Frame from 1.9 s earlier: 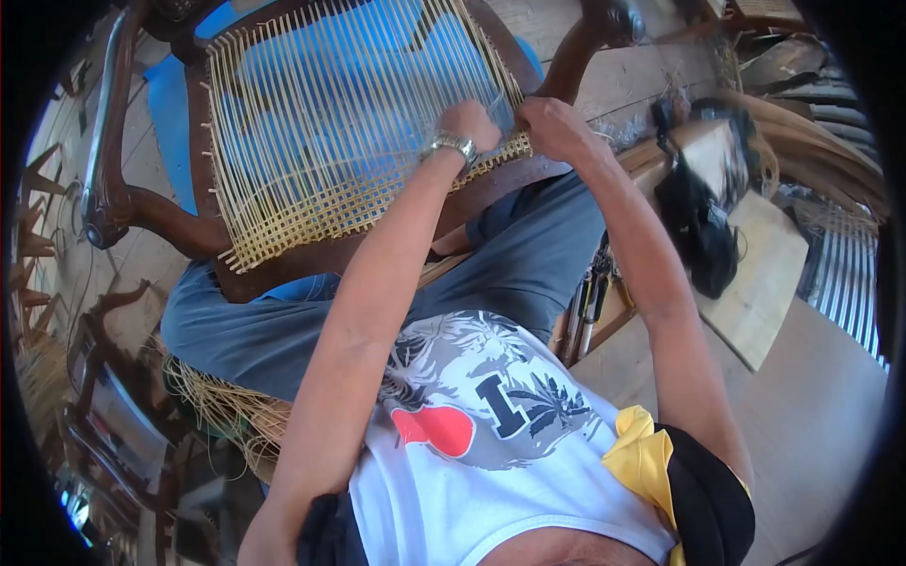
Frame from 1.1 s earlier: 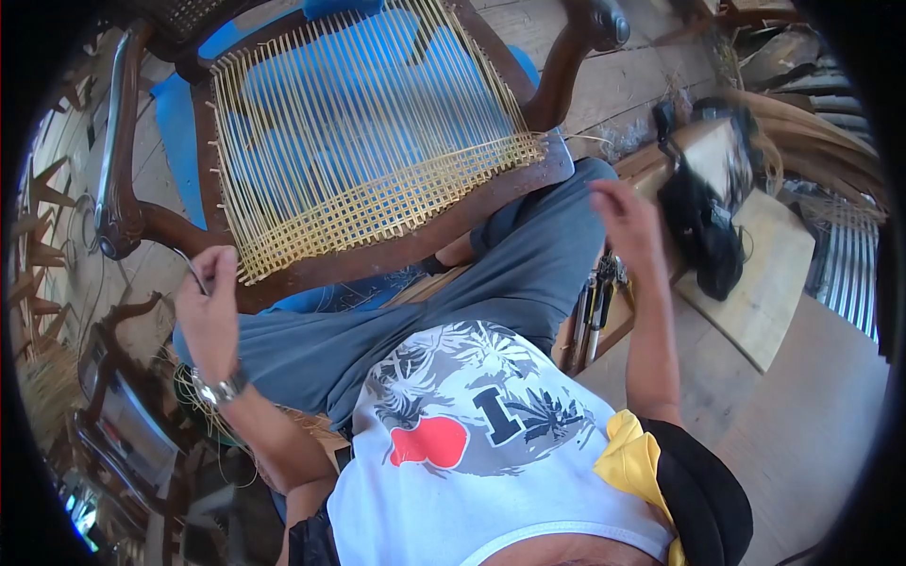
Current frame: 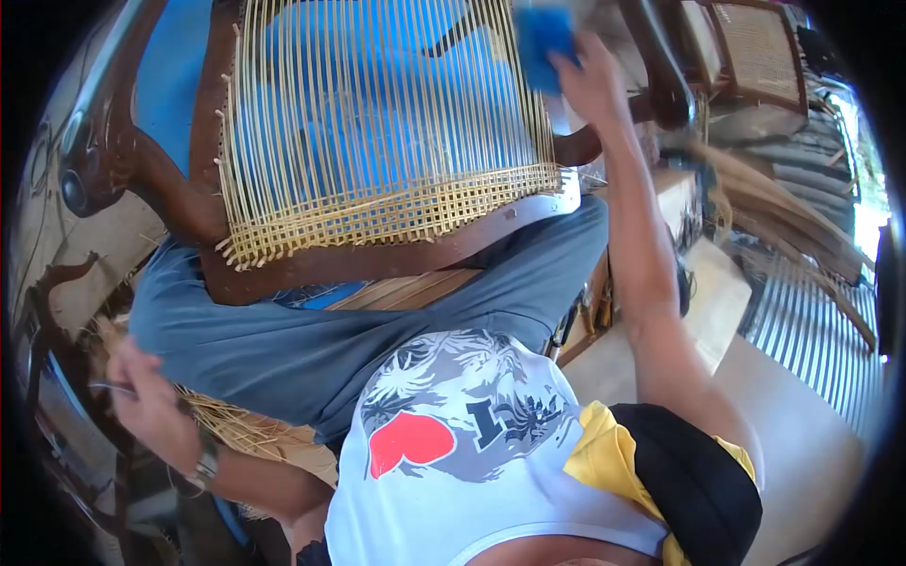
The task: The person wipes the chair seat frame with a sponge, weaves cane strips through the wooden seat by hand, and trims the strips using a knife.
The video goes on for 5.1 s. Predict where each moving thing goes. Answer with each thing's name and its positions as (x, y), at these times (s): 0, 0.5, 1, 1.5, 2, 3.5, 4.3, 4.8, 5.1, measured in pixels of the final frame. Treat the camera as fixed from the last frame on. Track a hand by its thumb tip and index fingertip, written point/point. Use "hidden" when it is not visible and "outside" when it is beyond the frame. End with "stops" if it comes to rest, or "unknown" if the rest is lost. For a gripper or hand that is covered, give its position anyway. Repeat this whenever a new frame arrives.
blue sponge: (544, 47) (555, 147) (463, 149) (274, 222) (248, 229) (325, 5) stops
dark-handled knife: (113, 388) (125, 373) (128, 374) (135, 372) (141, 367) (126, 363) (298, 260) (568, 185) (551, 184)
long thin cane strip: hidden hidden hidden hidden hidden hidden (645, 217) (697, 235) (624, 195)
left hand: (126, 347)/(132, 341) (135, 341)/(142, 333) (135, 349)/(144, 340) (136, 353)/(145, 343) (137, 351)/(143, 345) (128, 336)/(137, 328) (359, 262)/(356, 251) (567, 215)/(567, 191) (559, 193)/(560, 176)
right hand: (554, 50)/(563, 37) (555, 157)/(567, 142) (474, 163)/(481, 137) (296, 240)/(293, 222) (251, 221)/(265, 203) (387, 183)/(389, 148) (505, 148)/(483, 142) (809, 274)/(810, 259) (584, 134)/(579, 118)

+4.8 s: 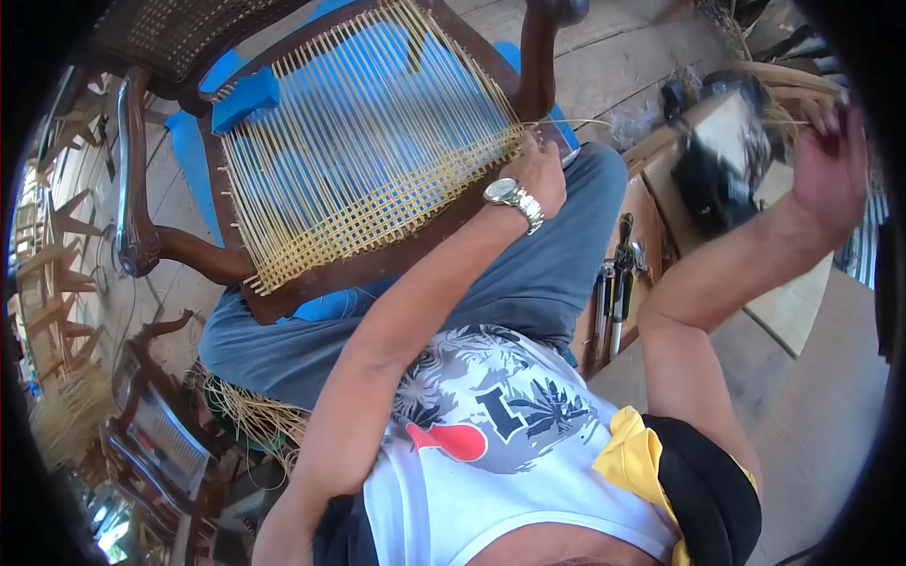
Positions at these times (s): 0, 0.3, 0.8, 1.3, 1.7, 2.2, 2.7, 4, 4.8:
dark-handled knife: (538, 139) (495, 145) (516, 124) (520, 126) (530, 125) (448, 207) hidden (392, 187) (392, 187)
long thin cane strip: (679, 127) (579, 121) (560, 146) (586, 132) (622, 144) (482, 107) (481, 99) (600, 146) (599, 143)
left hand: (546, 170)/(543, 145) (497, 150)/(497, 133) (521, 132)/(515, 130) (531, 134)/(519, 137) (536, 136)/(523, 138) (468, 124)/(471, 133) (471, 94)/(460, 101) (475, 132)/(464, 132) (495, 116)/(482, 120)

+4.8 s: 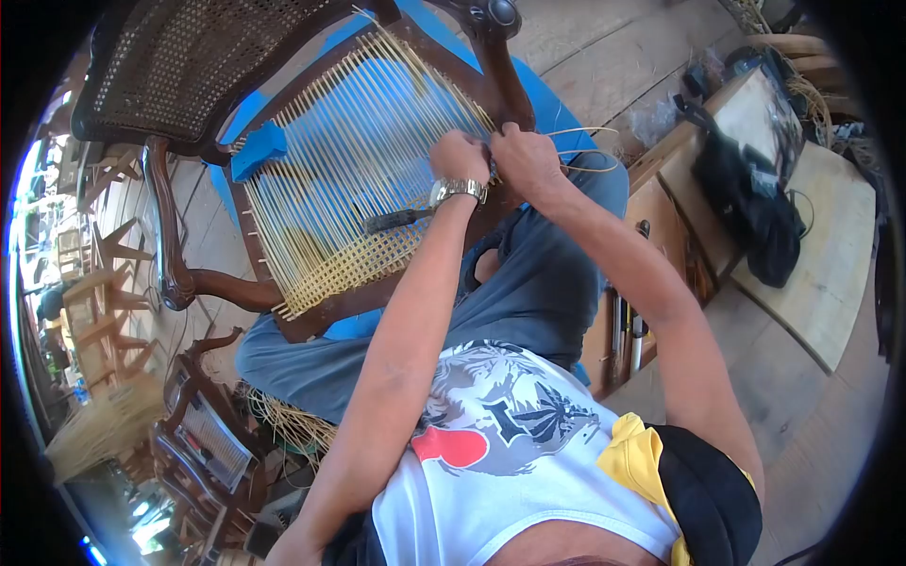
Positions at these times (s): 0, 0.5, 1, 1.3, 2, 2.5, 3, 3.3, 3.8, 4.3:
left hand: (481, 139)/(470, 145) (480, 135)/(471, 142) (469, 137)/(455, 140) (444, 144)/(439, 142) (441, 136)/(441, 138) (457, 139)/(454, 141) (461, 138)/(453, 142) (473, 141)/(465, 142) stops

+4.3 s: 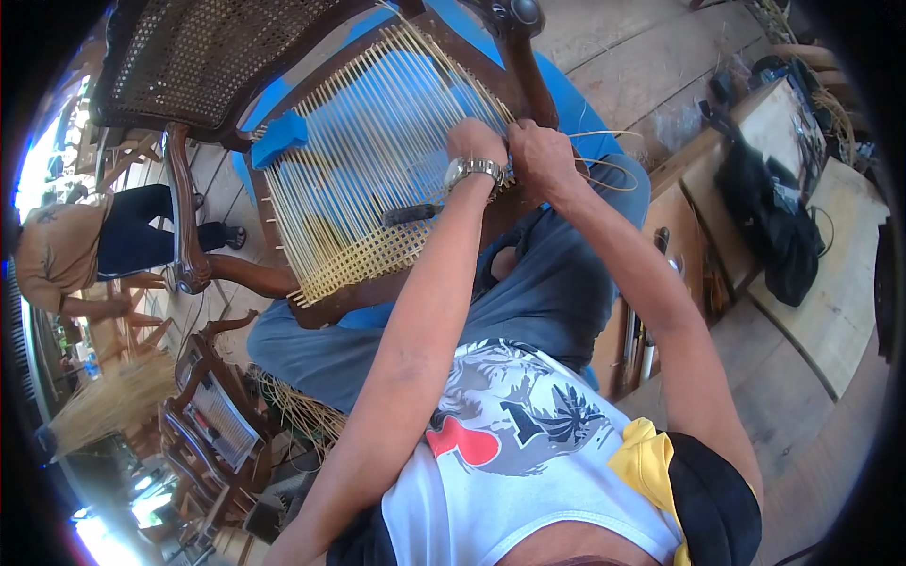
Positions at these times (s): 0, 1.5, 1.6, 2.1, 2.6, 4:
left hand: (494, 135)/(483, 142) (482, 136)/(476, 148) (483, 139)/(474, 148) (475, 142)/(470, 145) (470, 136)/(462, 145) (460, 138)/(458, 138)

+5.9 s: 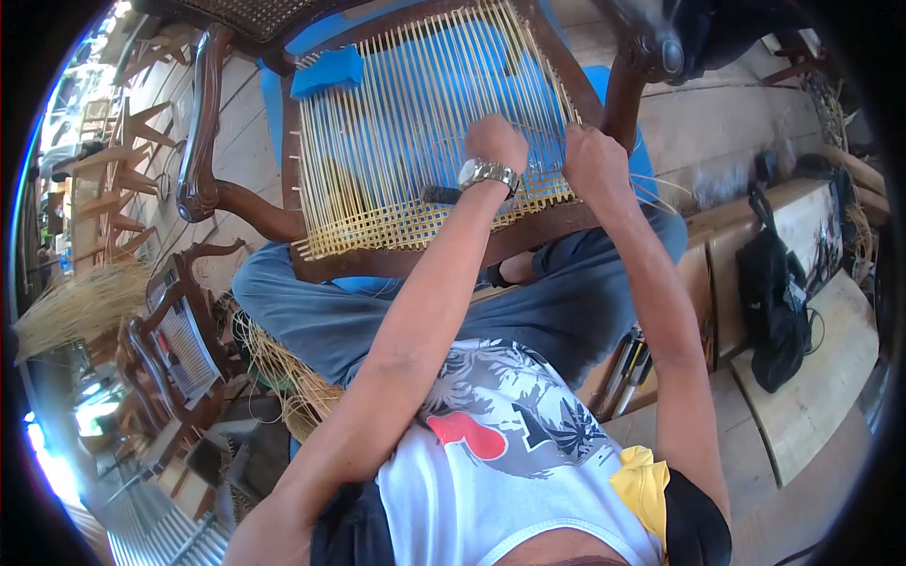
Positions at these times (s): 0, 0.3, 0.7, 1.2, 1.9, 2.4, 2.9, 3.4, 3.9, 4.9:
long thin cane strip: (651, 192) (651, 194) (647, 198) (646, 199) (646, 196) (643, 196) (645, 196) (642, 193) (528, 124) (498, 171)
left hand: (513, 131)/(505, 135) (514, 128)/(505, 135) (506, 128)/(499, 141) (514, 129)/(502, 135) (501, 131)/(498, 135) (503, 130)/(494, 136) (494, 127)/(488, 142) (489, 129)/(478, 134) (479, 116)/(483, 121) (437, 192)/(417, 198)

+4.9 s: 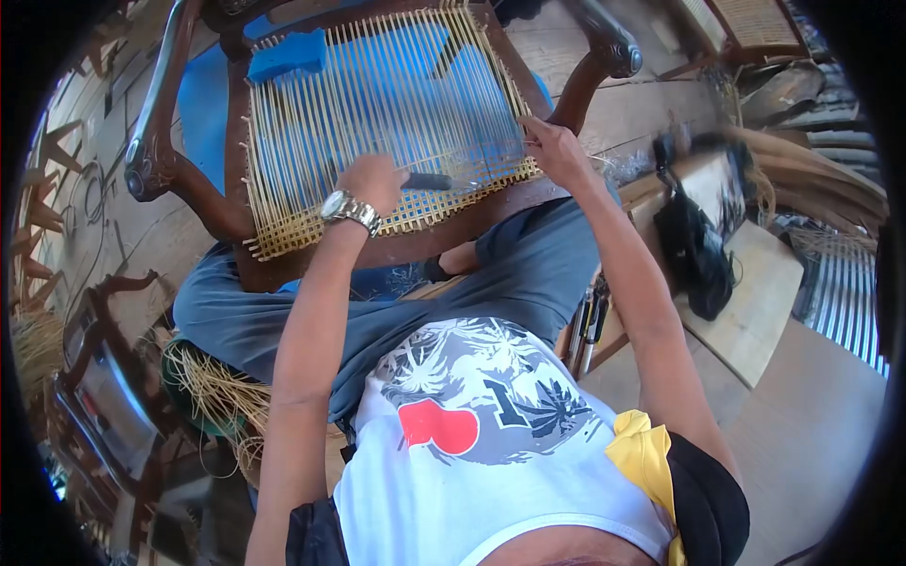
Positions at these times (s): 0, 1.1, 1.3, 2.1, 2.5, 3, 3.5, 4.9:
long thin cane strip: (467, 153) (554, 131) (504, 132) (474, 114) (467, 126) (460, 131) (446, 137) (452, 139)
left hand: (407, 175)/(384, 184) (406, 123)/(382, 105) (439, 125)/(430, 122) (442, 136)/(437, 136) (442, 134)/(435, 140) (441, 138)/(432, 141) (430, 129)/(423, 132) (425, 129)/(416, 132)
right hand: (532, 144)/(523, 119) (601, 103)/(589, 88) (550, 123)/(549, 115) (497, 124)/(501, 121) (487, 128)/(494, 125) (479, 139)/(486, 134) (460, 136)/(471, 133) (472, 135)/(478, 133)

